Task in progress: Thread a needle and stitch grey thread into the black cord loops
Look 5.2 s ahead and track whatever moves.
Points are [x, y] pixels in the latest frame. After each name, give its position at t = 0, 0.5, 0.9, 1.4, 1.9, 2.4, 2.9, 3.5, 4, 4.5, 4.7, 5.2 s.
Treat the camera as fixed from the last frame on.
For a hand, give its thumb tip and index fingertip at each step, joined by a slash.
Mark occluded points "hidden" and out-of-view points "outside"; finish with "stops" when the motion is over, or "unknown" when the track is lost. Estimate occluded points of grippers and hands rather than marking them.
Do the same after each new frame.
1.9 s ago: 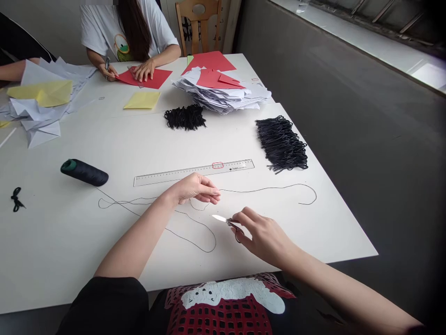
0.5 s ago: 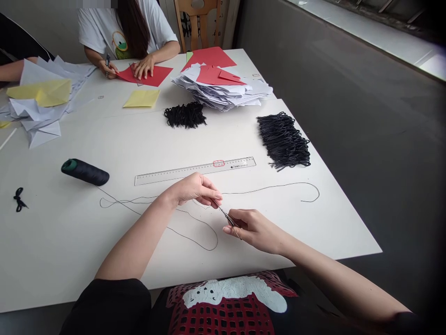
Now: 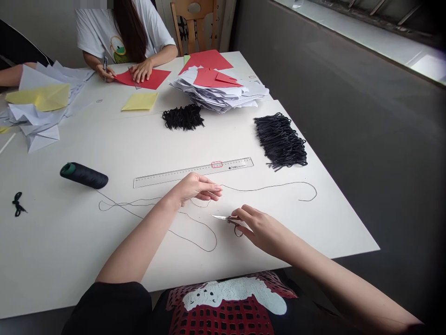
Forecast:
long dark thread trailing from spool: [188, 240] [188, 240] [188, 240] [188, 240] [188, 240] [203, 203] [216, 182] [215, 178] stops
cut length of dark thread: [265, 187] [266, 187] [267, 187] [230, 183] [265, 189] stops
left hand: [224, 188]/[221, 192] [236, 192]/[236, 195] [238, 195]/[237, 200] [91, 127]/[89, 127] [168, 145]/[159, 128] [196, 161]/[195, 164] [222, 173]/[223, 181] [217, 171]/[219, 176] [219, 174]/[219, 181] stops
right hand: [241, 226]/[233, 221] [237, 207]/[230, 200] [242, 200]/[238, 201] [402, 194]/[404, 201] [282, 184]/[280, 179] [232, 207]/[231, 208] [230, 172]/[227, 174] [234, 155]/[227, 158] [219, 169]/[210, 172] [219, 173]/[215, 178] [219, 172]/[215, 178] [218, 173]/[214, 174]

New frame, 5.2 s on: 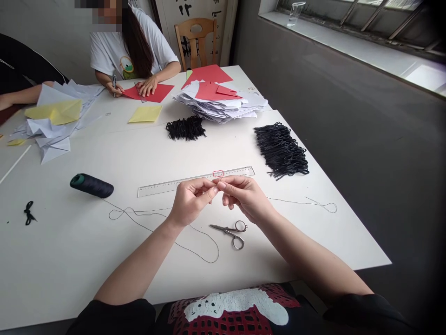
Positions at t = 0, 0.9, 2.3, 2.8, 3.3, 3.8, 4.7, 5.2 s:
small metal scissors: [230, 232] [230, 232] [230, 232] [230, 232] [230, 232] [230, 232] [227, 231] [206, 225]
long dark thread trailing from spool: [217, 187] [201, 185] [193, 193] [191, 192] [196, 196] [203, 190] [194, 195] [193, 199]
left hand: [219, 187]/[219, 195] [194, 185]/[191, 192] [190, 206]/[189, 210] [191, 203]/[190, 209] [199, 204]/[198, 209] [201, 197]/[200, 202] [199, 197]/[199, 202] [200, 201]/[201, 205]
right hand: [218, 185]/[214, 185] [274, 149]/[279, 156] [253, 115]/[257, 117] [260, 112]/[263, 112] [264, 108]/[267, 109] [232, 143]/[231, 142] [237, 233]/[228, 229] [203, 230]/[217, 238]

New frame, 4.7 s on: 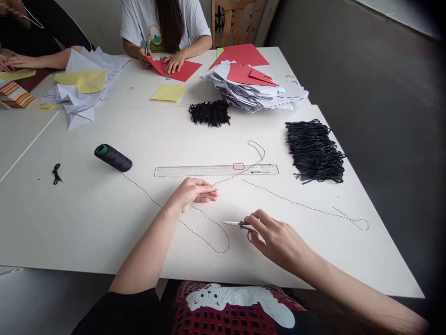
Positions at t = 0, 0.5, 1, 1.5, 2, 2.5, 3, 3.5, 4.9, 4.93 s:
small metal scissors: [242, 225] [224, 215] [224, 217] [224, 216] [249, 213] stops
long dark thread trailing from spool: [217, 183] [217, 187] [218, 188] [218, 188] [220, 188] [217, 187] [209, 194] [246, 188] [223, 178] [223, 178]
left hand: [220, 186]/[217, 191] [221, 190]/[219, 195] [222, 191]/[220, 196] [222, 191]/[221, 197] [222, 191]/[221, 196] [222, 185]/[220, 191] [194, 175]/[191, 179] [245, 185]/[246, 173] [220, 171]/[221, 171] [220, 171]/[222, 171]
right hand: [254, 230]/[244, 225] [221, 220]/[233, 231] [220, 221]/[236, 229] [222, 224]/[239, 229] [256, 219]/[254, 216] [216, 202]/[212, 202] [233, 181]/[234, 187] [256, 180]/[255, 185] [225, 172]/[226, 177] [225, 173]/[226, 178]

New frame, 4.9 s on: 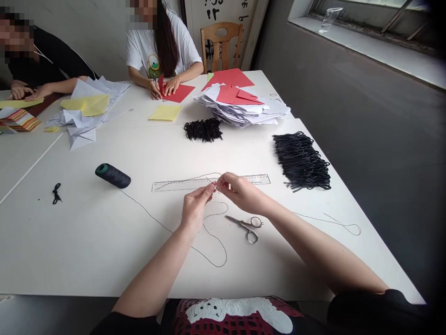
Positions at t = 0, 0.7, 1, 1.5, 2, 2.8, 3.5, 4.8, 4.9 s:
left hand: [213, 185]/[215, 185] [214, 186]/[217, 186] [216, 188]/[218, 193] [217, 188]/[218, 193] [222, 192]/[218, 208] [220, 191]/[219, 203] [215, 189]/[217, 194] stops

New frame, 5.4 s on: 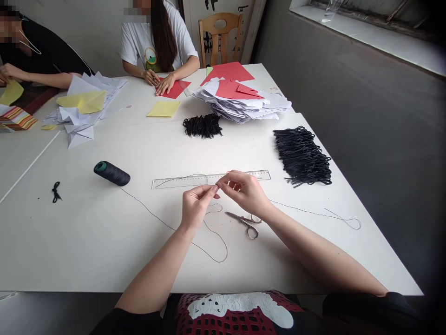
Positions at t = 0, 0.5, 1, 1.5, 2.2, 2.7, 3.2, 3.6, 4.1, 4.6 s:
long dark thread trailing from spool: [216, 190] [218, 191] [218, 191] [214, 190] [217, 191] [217, 191] [215, 190] [221, 185] [234, 184] [233, 187]
left hand: [218, 186]/[220, 189] [219, 190]/[221, 195] [220, 191]/[222, 196] [215, 188]/[217, 192] [217, 189]/[216, 200] [218, 190]/[219, 196] [217, 187]/[218, 195] [217, 188]/[216, 196] [228, 201]/[229, 206] [227, 203]/[227, 207]
right hand: [220, 184]/[218, 189] [220, 186]/[217, 190] [220, 185]/[219, 191] [217, 186]/[212, 186] [218, 186]/[216, 190] [218, 186]/[217, 191] [217, 187]/[214, 188] [245, 156]/[246, 161] [266, 119]/[272, 124] [274, 109]/[279, 113]

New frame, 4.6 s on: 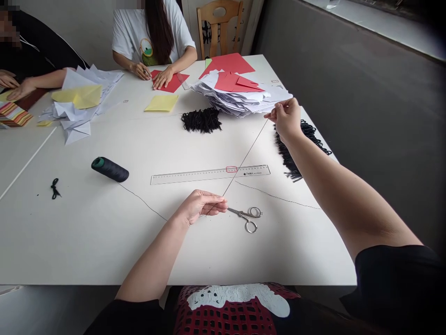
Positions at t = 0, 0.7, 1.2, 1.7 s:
small metal scissors: [245, 216] [245, 216] [245, 216] [233, 220]
long dark thread trailing from spool: [231, 181] [223, 184] [213, 181] [212, 182]
left hand: [225, 198]/[226, 202] [218, 191]/[218, 194] [214, 184]/[214, 187] [215, 185]/[214, 189]
right hand: [274, 102]/[279, 106] [259, 118]/[260, 117] [267, 227]/[255, 220] [242, 226]/[237, 222]

